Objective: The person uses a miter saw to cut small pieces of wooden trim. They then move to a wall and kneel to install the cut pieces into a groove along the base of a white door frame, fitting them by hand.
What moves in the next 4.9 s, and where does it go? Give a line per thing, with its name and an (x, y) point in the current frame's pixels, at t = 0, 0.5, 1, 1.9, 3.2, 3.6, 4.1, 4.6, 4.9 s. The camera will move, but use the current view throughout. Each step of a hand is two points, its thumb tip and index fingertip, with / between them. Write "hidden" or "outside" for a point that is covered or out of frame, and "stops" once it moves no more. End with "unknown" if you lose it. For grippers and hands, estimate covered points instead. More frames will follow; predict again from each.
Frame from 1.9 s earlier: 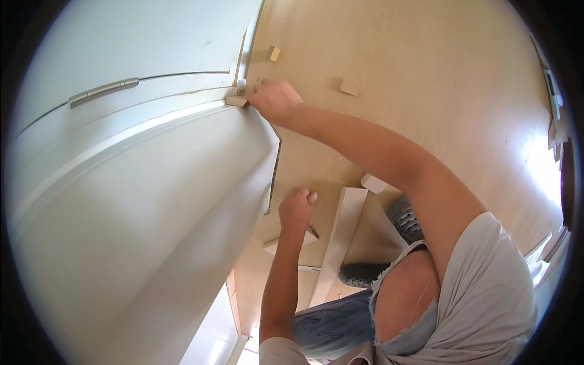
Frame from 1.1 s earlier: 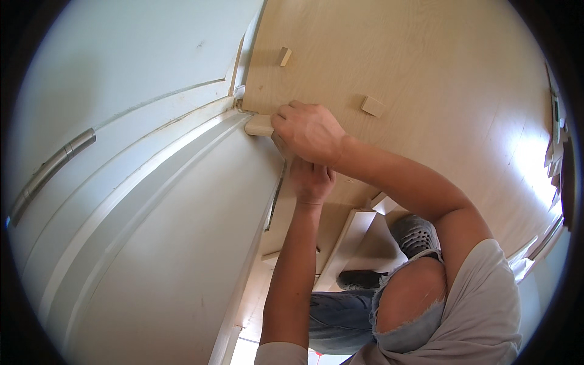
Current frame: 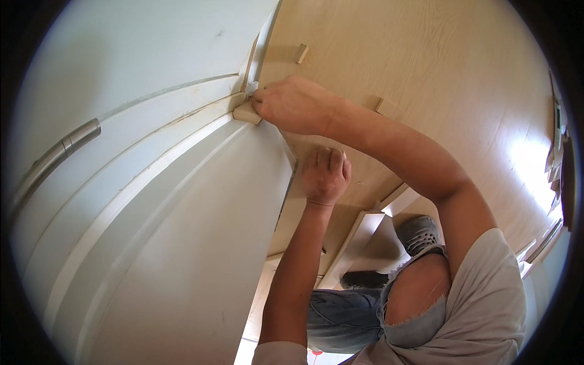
short mitered wooden baseboard piece: (400, 200) (400, 200) (400, 200) (356, 174) (283, 158) stops
left hand: (341, 153)/(338, 154) (340, 150)/(336, 155) (338, 143)/(333, 147) (339, 172)/(329, 170) (302, 158)/(302, 162) (300, 154)/(301, 160) stops
right hand: (276, 108)/(273, 107) (276, 105)/(275, 107) (345, 119)/(339, 103) (346, 113)/(345, 107) (274, 118)/(272, 109) (267, 122)/(268, 102) (268, 116)/(253, 97) (264, 115)/(252, 94) (267, 118)/(254, 99)

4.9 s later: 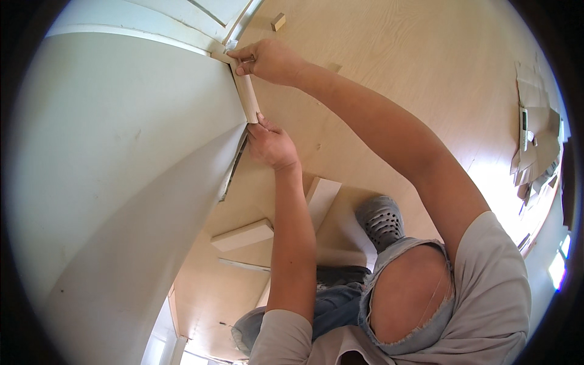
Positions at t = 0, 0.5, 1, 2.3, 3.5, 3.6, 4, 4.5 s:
short mitered wooden baseboard piece: (245, 92) (244, 93) (246, 98) (243, 99) stops
left hand: (260, 114)/(259, 123) (259, 115)/(259, 123) (261, 116)/(259, 121) (257, 124)/(253, 132) (259, 128)/(256, 133) stops
right hand: (237, 72)/(230, 58) (235, 74)/(232, 58) (239, 74)/(239, 62) (244, 77)/(228, 60) (241, 81)/(234, 64) (241, 82)/(238, 65) stops

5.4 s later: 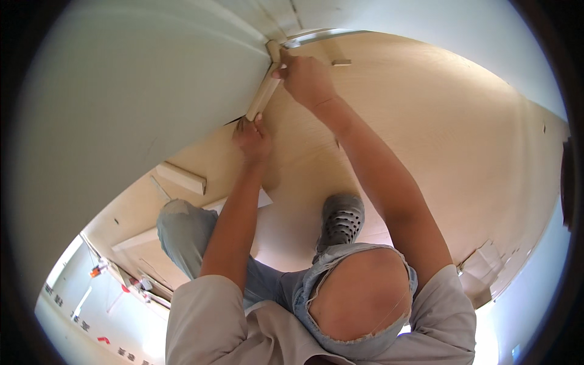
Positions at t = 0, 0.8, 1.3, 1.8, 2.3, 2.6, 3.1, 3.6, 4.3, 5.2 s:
small mitered wooden trim piece: (274, 50) (311, 41) (306, 44) (301, 47) (295, 50) (295, 49) (296, 47) (297, 44) hidden hidden
short mitered wooden baseboard piece: (264, 94) (296, 70) (293, 72) (286, 75) (281, 80) (282, 79) (296, 75) (283, 77) (292, 77) (297, 75)
short wooden baseboard offcut: (182, 178) (182, 178) (178, 179) (178, 187) (241, 230) stops
long wooden baseboard strip: (214, 208) (214, 208) (214, 208) (214, 208) (214, 208) (200, 214) (189, 210) (183, 170) (168, 149) (158, 150)
left hand: (258, 114)/(255, 117) (275, 104)/(270, 104) (201, 182)/(197, 165) (195, 181)/(192, 171) (244, 225)/(241, 215) (214, 220)/(206, 202) (198, 210)/(197, 202) (185, 170)/(189, 162) (180, 146)/(182, 137) (159, 159)/(161, 154)
right hand: (278, 71)/(284, 58) (299, 53)/(308, 52) (300, 52)/(308, 53) (293, 54)/(300, 54) (291, 59)/(298, 58) (293, 59)/(299, 58) (306, 51)/(309, 54) (293, 57)/(300, 53) (297, 53)/(299, 53) (300, 56)/(305, 58)

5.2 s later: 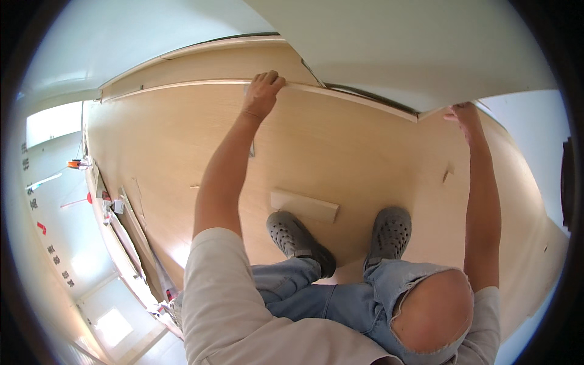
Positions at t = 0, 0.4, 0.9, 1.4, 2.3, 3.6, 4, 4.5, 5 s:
long wooden baseboard strip: (254, 82) (252, 87) (276, 79) (268, 80) (290, 82) stops
left hand: (274, 86)/(282, 83) (278, 93)/(277, 88) (282, 86)/(282, 81) (273, 84)/(274, 76) (309, 91)/(301, 78) (307, 91)/(303, 74) (306, 90)/(301, 74) (309, 88)/(303, 75) (305, 91)/(298, 77)
right hand: (449, 103)/(447, 105) (449, 101)/(446, 101) (445, 100)/(445, 101) (444, 98)/(442, 100) (441, 102)/(440, 97) (433, 102)/(446, 98) stops

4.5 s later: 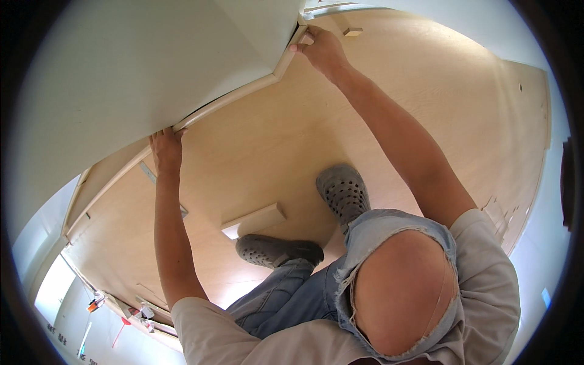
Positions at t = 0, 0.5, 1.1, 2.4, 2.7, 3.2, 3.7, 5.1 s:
long wooden baseboard strip: (164, 137) (164, 136) (164, 136) (162, 138) (163, 141) (171, 159) (167, 163) (167, 163)
left hand: (183, 126)/(170, 120) (183, 131)/(170, 124) (181, 129)/(169, 121) (184, 128)/(169, 120) (183, 134)/(171, 128) (195, 146)/(183, 144) (284, 77)/(271, 89) (281, 75)/(271, 87)
right hand: (289, 45)/(301, 34) (287, 49)/(300, 39) (289, 46)/(300, 38) (290, 43)/(299, 32) (290, 45)/(305, 27) (289, 47)/(305, 23) (289, 49)/(301, 22) (289, 49)/(306, 21)

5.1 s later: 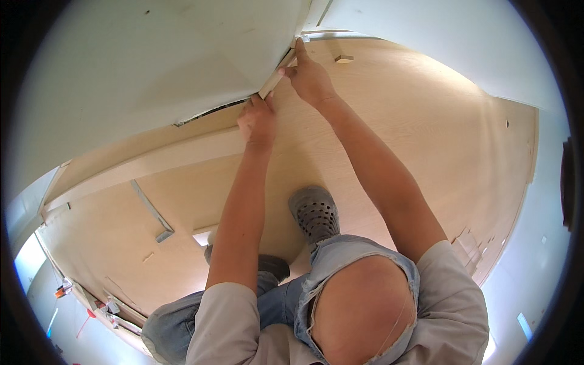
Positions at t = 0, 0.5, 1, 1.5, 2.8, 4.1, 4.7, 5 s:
left hand: (270, 92)/(258, 102) (268, 95)/(259, 103) (265, 99)/(259, 104) (259, 102)/(256, 101) (258, 104)/(255, 103) (260, 102)/(256, 102) stops
right hand: (281, 68)/(302, 42) (281, 70)/(299, 40) (280, 74)/(296, 36) (277, 73)/(296, 40) (286, 74)/(294, 46) (292, 50)/(288, 61) (291, 49)/(288, 61) (292, 48)/(291, 43)

